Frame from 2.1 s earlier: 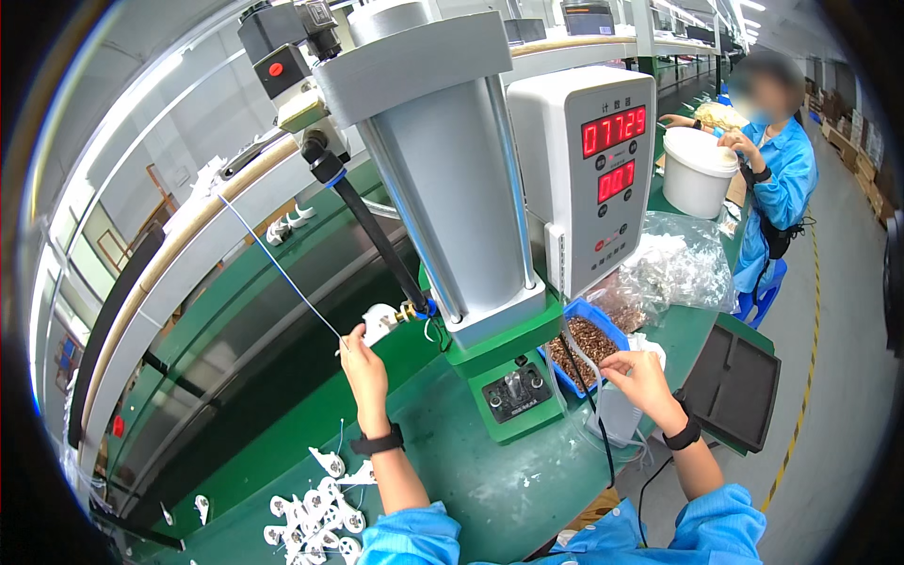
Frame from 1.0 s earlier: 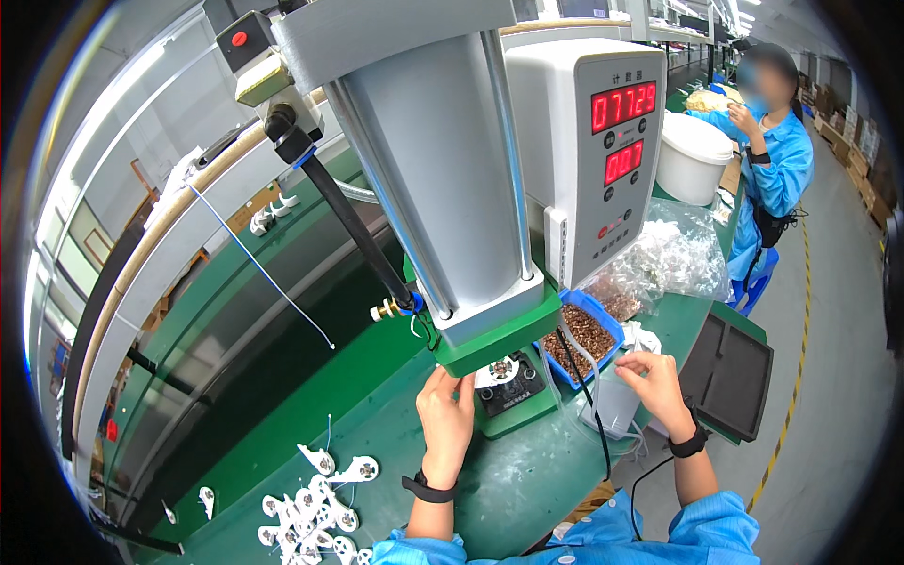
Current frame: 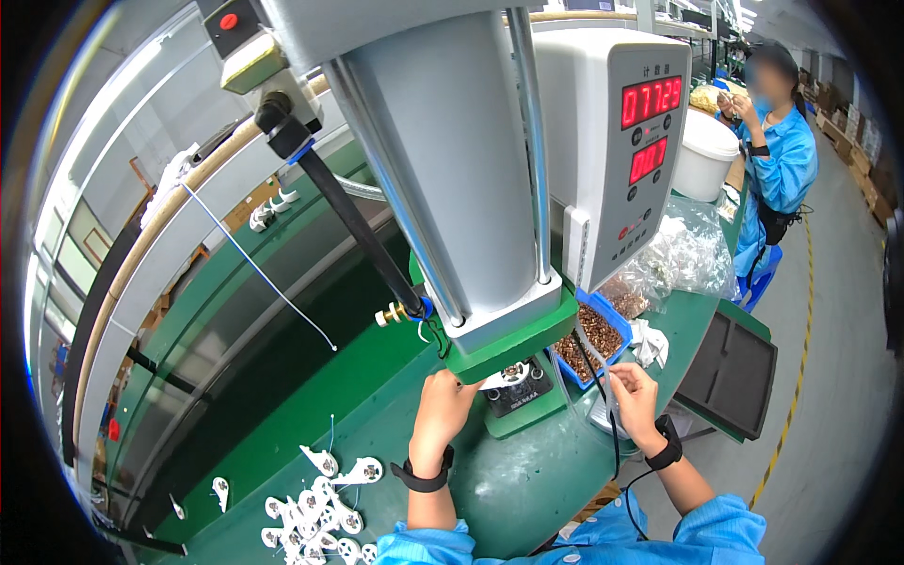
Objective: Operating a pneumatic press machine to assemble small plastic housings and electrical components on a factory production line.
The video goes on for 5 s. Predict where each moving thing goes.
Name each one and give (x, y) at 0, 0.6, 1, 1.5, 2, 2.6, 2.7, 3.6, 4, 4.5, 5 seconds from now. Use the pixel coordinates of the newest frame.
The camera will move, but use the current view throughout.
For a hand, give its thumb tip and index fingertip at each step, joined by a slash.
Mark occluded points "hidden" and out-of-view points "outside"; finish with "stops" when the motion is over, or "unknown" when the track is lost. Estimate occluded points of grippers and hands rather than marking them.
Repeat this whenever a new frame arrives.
white plastic housing with wire: (508, 374) (502, 378) (501, 379) (499, 380) (504, 382) (500, 383) (499, 384) (366, 370) stops
left hand: (482, 374)/(478, 363) (485, 375)/(486, 365) (480, 377)/(476, 380) (484, 374)/(482, 376) (485, 376)/(482, 377) (484, 375)/(480, 377) (484, 375)/(480, 377) (450, 365)/(437, 343) (405, 494)/(392, 463) outside/(381, 559) outside/(331, 562)
right hand: (609, 374)/(609, 369) (580, 360)/(581, 350) (537, 373)/(538, 360) (519, 369)/(516, 358) (604, 376)/(600, 357) (572, 349)/(570, 330) (570, 347)/(572, 332) (582, 335)/(578, 327) (611, 343)/(608, 338) (628, 356)/(627, 350) (634, 359)/(630, 354)

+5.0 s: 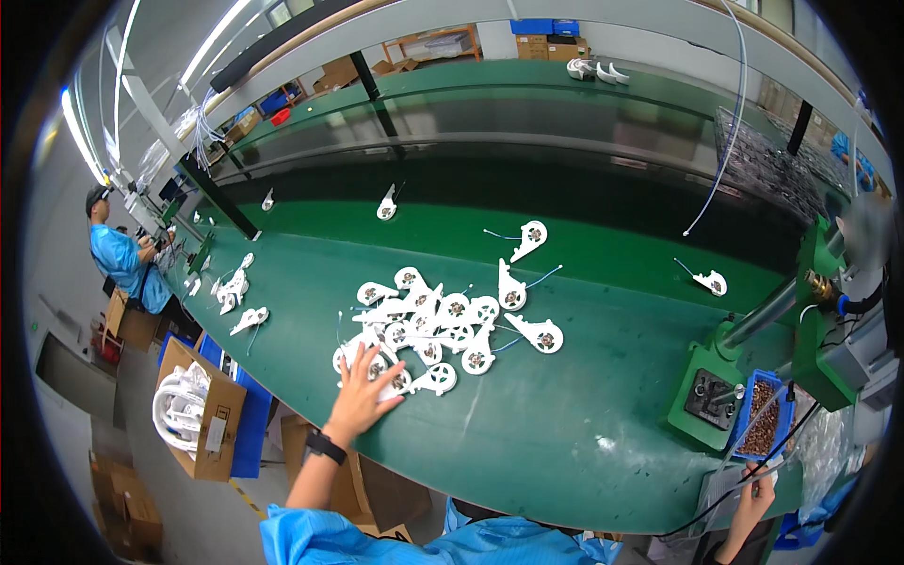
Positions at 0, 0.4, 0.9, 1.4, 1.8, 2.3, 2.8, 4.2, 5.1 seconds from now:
white plastic housing with wire: (531, 237) (531, 237) (595, 237) (774, 394) (774, 394) (780, 389) (779, 387) (791, 385) (784, 303)
small cluster of white plastic housings: (362, 362) (410, 305) (386, 329) (386, 329) (386, 329) hidden hidden hidden hidden
left hand: (400, 402)/(400, 366) (455, 306)/(446, 291) (575, 247)/(563, 236) (728, 404)/(736, 358) (730, 408)/(721, 380) (711, 386)/(708, 375) (716, 378)/(711, 376) (709, 372)/(701, 374) (693, 292)/(698, 301)
right hand: (752, 474)/(753, 468) (751, 484)/(753, 480) (741, 481)/(746, 477) (736, 502)/(743, 498) (738, 489)/(744, 485) (727, 473)/(732, 468) (746, 454)/(750, 447) (751, 418)/(757, 408) (753, 410)/(758, 398)

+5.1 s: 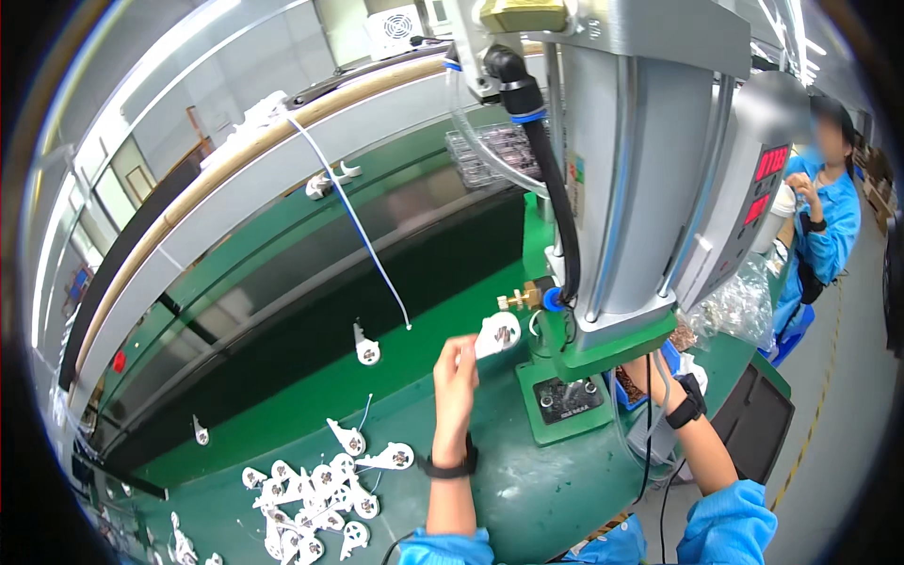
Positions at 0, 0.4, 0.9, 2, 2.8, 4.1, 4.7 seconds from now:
white plastic housing with wire: (497, 333) (518, 301) (518, 301) hidden hidden hidden hidden
white plastic housing with wire: (367, 349) (380, 344) (439, 328) (588, 381) (564, 386) (581, 374) (553, 385)
left hand: (467, 342)/(480, 342) (378, 345)/(376, 333) (417, 331)/(408, 336) (566, 394)/(542, 376) (560, 394)/(542, 383) (555, 395)/(533, 384) (555, 393)/(540, 377)
right hand: (620, 354)/(616, 344) (630, 357)/(631, 354) (620, 369)/(623, 367) (641, 395)/(639, 391) (611, 381)/(612, 368) (647, 383)/(656, 361) (612, 354)/(612, 343)

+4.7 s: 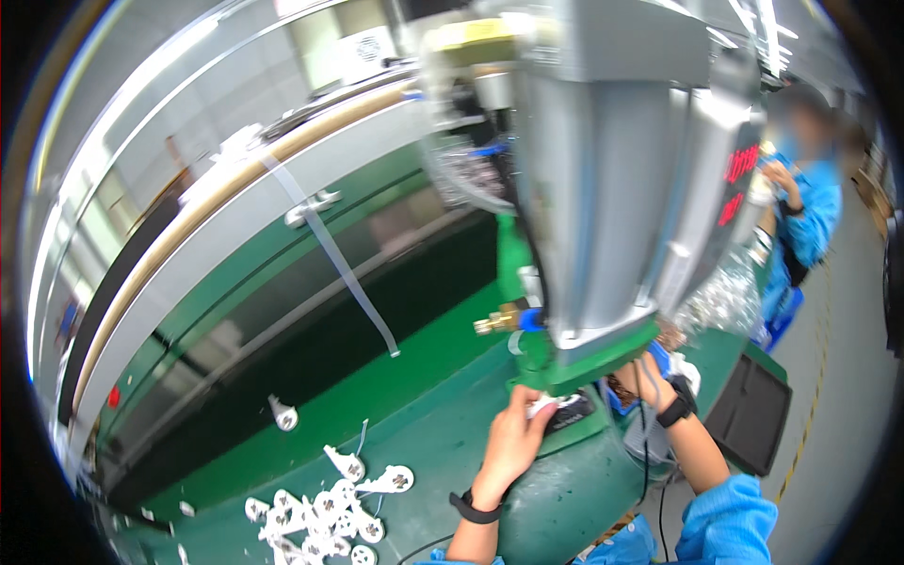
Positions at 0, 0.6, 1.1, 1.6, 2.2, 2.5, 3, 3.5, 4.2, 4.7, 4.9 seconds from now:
white plastic housing with wire: (548, 404) (502, 293) (502, 293) (502, 293) (502, 293) (502, 293) (502, 293) (502, 293) hidden hidden hidden
white plastic housing with wire: (284, 415) (284, 415) (306, 413) (601, 399) (589, 395) (586, 397) (570, 402) (560, 403) (559, 401) (572, 399) (535, 386)
left hand: (552, 407)/(536, 392) (407, 349)/(398, 322) (296, 413)/(290, 409) (543, 392)/(537, 398) (544, 393)/(538, 388) (541, 404)/(540, 394) (541, 403)/(542, 394) (540, 398)/(543, 387) (538, 401)/(540, 391) (538, 399)/(538, 391) (507, 385)/(516, 384)
right hand: (607, 362)/(605, 351) (629, 359)/(633, 351) (634, 374)/(635, 367) (643, 394)/(643, 388) (632, 406)/(635, 401) (645, 397)/(646, 390) (617, 404)/(616, 395) (573, 389)/(574, 382) (635, 370)/(636, 350) (618, 360)/(619, 354) (625, 368)/(626, 363)

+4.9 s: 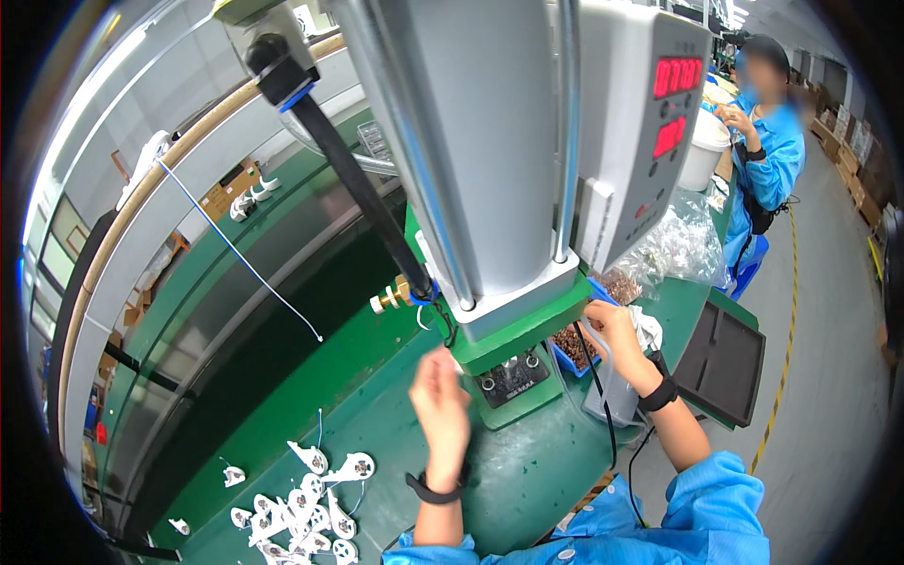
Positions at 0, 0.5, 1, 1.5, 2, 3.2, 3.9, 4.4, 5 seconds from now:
white plastic housing with wire: (452, 362) (364, 325) (364, 325) (364, 325) (364, 325) hidden hidden hidden hidden
white plastic housing with wire: (356, 466) (356, 467) (507, 366) (511, 366) (503, 372) (504, 369) (507, 370) (505, 371) (444, 354)
left hand: (446, 358)/(457, 356) (364, 471)/(339, 466) (487, 363)/(481, 352) (492, 362)/(482, 350) (484, 371)/(486, 359) (481, 364)/(482, 366) (482, 370)/(480, 368) (484, 371)/(478, 372) (436, 350)/(437, 357)
right hand: (576, 327)/(576, 321) (595, 342)/(595, 335) (603, 361)/(603, 354) (598, 374)/(600, 370) (577, 350)/(570, 344) (513, 354)/(523, 352) (597, 357)/(597, 331) (571, 337)/(569, 333) (577, 308)/(578, 302)

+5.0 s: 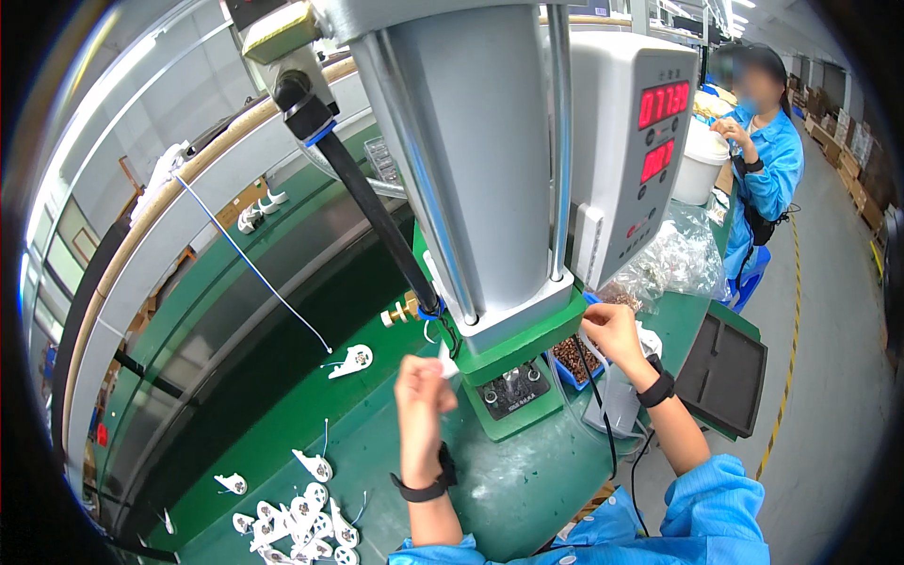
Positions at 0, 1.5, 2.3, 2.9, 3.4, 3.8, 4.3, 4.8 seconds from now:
white plastic housing with wire: (355, 359) (505, 379) (506, 376) (505, 380) (506, 378) (505, 383) (439, 333) (395, 297)
white plastic housing with wire: (233, 483) (233, 483) (233, 483) (233, 483) (233, 483) (233, 483) (233, 483) (349, 387)
left hand: (439, 362)/(441, 369) (487, 382)/(478, 371) (485, 379)/(486, 374) (484, 379)/(486, 374) (482, 382)/(484, 378) (485, 383)/(483, 381) (460, 373)/(467, 370) (359, 383)/(341, 367)
right hand: (577, 322)/(578, 316) (589, 380)/(591, 374) (547, 366)/(544, 359) (517, 375)/(514, 359) (594, 369)/(598, 350) (578, 351)/(580, 349) (569, 348)/(568, 341) (568, 348)/(570, 340)

